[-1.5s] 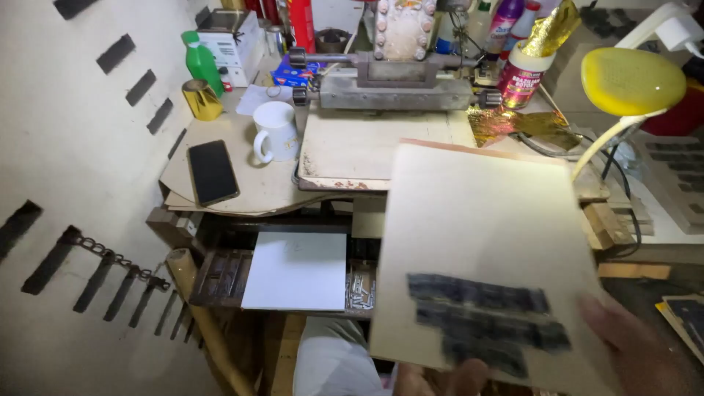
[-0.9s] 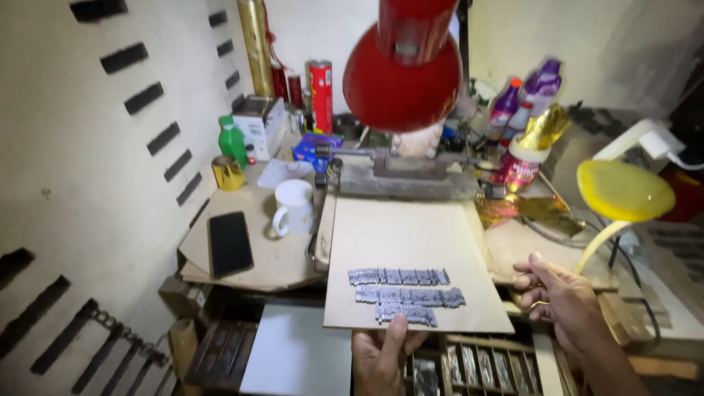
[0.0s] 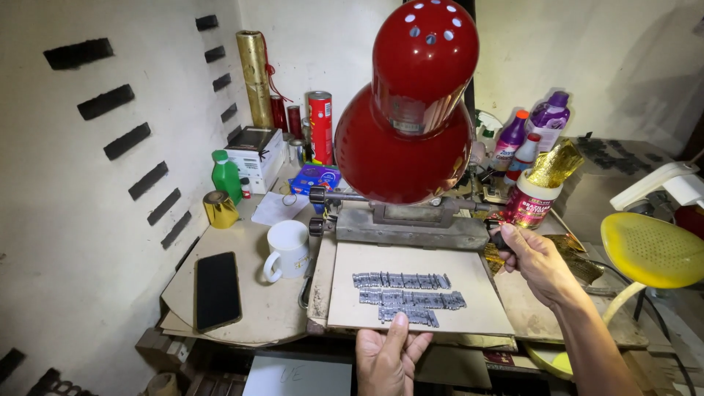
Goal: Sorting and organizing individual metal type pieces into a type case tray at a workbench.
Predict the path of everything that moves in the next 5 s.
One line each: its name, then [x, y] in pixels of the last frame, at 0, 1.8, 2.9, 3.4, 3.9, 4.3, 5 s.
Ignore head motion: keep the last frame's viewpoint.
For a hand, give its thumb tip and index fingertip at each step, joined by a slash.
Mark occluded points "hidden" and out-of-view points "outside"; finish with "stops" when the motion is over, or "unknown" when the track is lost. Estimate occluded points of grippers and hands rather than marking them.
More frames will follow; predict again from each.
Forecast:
cardboard sheet with rows of metal type: [411, 280] [423, 319] [428, 313] [425, 318] [432, 314] [429, 309] [429, 309]
left hand: [398, 315]/[388, 334] outside/[391, 369] outside [383, 321]/[372, 288] outside/[373, 326] [390, 275]/[396, 256] [402, 266]/[398, 263]
right hand: [506, 228]/[493, 237] [478, 313]/[470, 293] [454, 290]/[445, 274] [453, 298]/[445, 278] [455, 292]/[448, 273] stops

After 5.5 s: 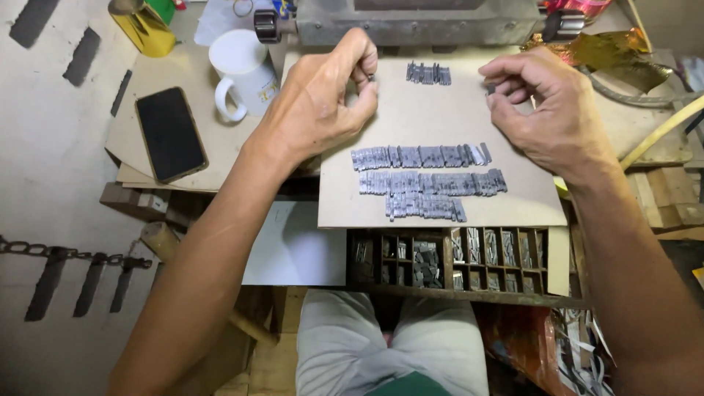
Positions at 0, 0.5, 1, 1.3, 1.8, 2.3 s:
thin metal type piece: [371, 77] [369, 74] [373, 84] [376, 74] [304, 265] [392, 255]
left hand: [362, 87]/[364, 78] [368, 82]/[369, 79] [381, 92]/[379, 83] [373, 76]/[376, 74] [295, 262]/[288, 249] [390, 261]/[393, 251]
right hand: [493, 98]/[483, 76] [467, 253]/[471, 242] [436, 275]/[434, 260] [484, 281]/[462, 264] [520, 229]/[482, 249] [516, 225]/[475, 243]

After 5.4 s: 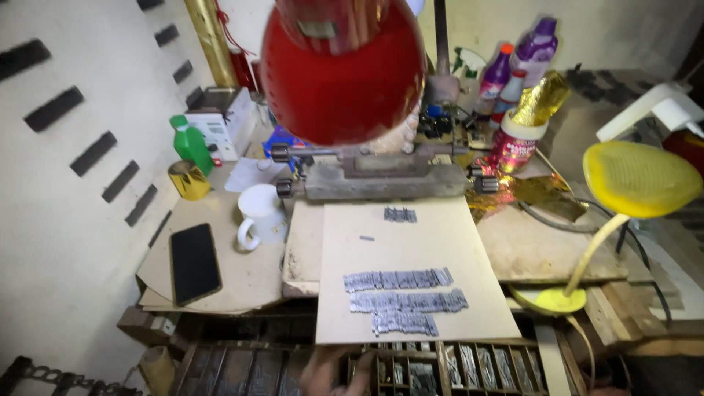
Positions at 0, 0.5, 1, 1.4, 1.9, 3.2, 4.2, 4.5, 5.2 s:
cardboard sheet with rows of metal type: [407, 266] [407, 266] [407, 266] [407, 266] [407, 266] [407, 266] [403, 253] stops
short line of metal type: [400, 216] [400, 216] [405, 218] [438, 246] [442, 246] [438, 247] [433, 225] stops
left hand: [373, 352]/[358, 339] [345, 265]/[353, 255] [381, 230]/[380, 235] [414, 249]/[403, 268] [349, 254]/[355, 246] [418, 247]/[417, 242] [343, 315]/[336, 307] [382, 245]/[379, 243] [419, 234]/[418, 220]

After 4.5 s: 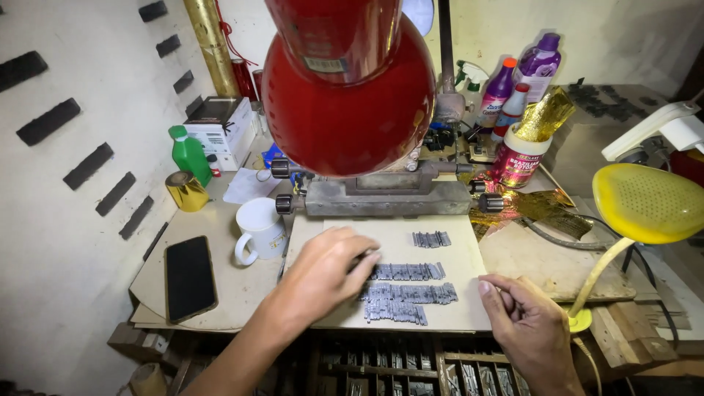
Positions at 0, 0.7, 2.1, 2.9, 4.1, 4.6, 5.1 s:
small bunch of metal type pieces: hidden [407, 238] hidden outside outside outside outside
left hand: [378, 261]/[375, 259] [417, 249]/[416, 234] outside/[454, 377] outside/[449, 390] outside outside outside
right hand: [482, 293]/[479, 280] [479, 295]/[473, 280] [445, 390]/[434, 395] outside outside outside outside

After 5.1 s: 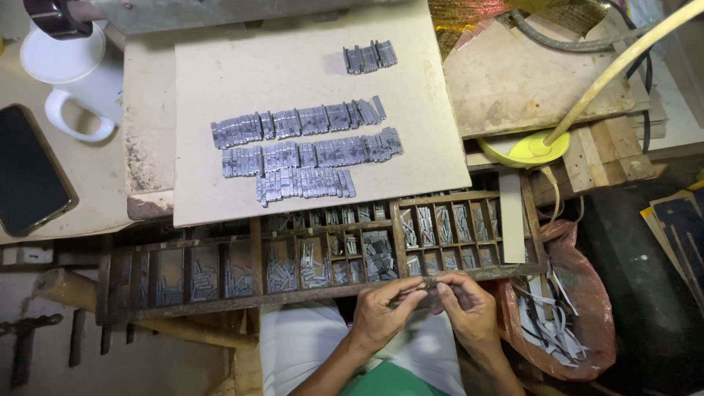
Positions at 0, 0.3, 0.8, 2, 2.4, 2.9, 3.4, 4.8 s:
wooden type case tray: [324, 246] [324, 246] [324, 246] [324, 246] [324, 246] [324, 246] [301, 271] [323, 278]
small bunch of metal type pieces: [429, 284] [427, 283] [419, 281] [414, 291] [421, 290] hidden hidden hidden
left hand: [423, 295]/[419, 278] [424, 293]/[420, 275] [415, 291]/[411, 273] [413, 298]/[410, 275] [417, 301]/[415, 273] [386, 295]/[388, 275] [203, 301]/[203, 285] [172, 346]/[164, 331]
right hand: [439, 291]/[435, 282] [433, 292]/[428, 281] [443, 275]/[443, 261] [418, 298]/[413, 288] [429, 294]/[424, 292] [444, 271]/[438, 256] [453, 268]/[450, 269] unknown

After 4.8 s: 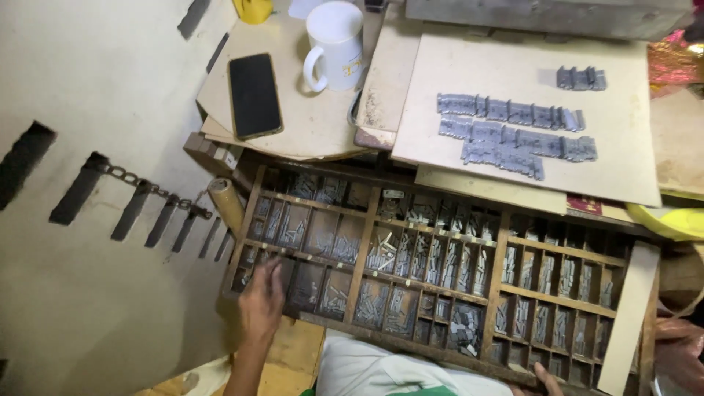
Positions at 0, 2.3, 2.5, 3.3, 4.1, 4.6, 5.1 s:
small metal type pieces: hidden hidden [601, 55] hidden [498, 348] [503, 348] [473, 333]
left hand: [278, 274]/[275, 260] [592, 69]/[602, 49] [607, 61]/[614, 45] [512, 355]/[508, 346] [495, 353]/[496, 350] [501, 349]/[506, 344] [471, 347]/[469, 331]

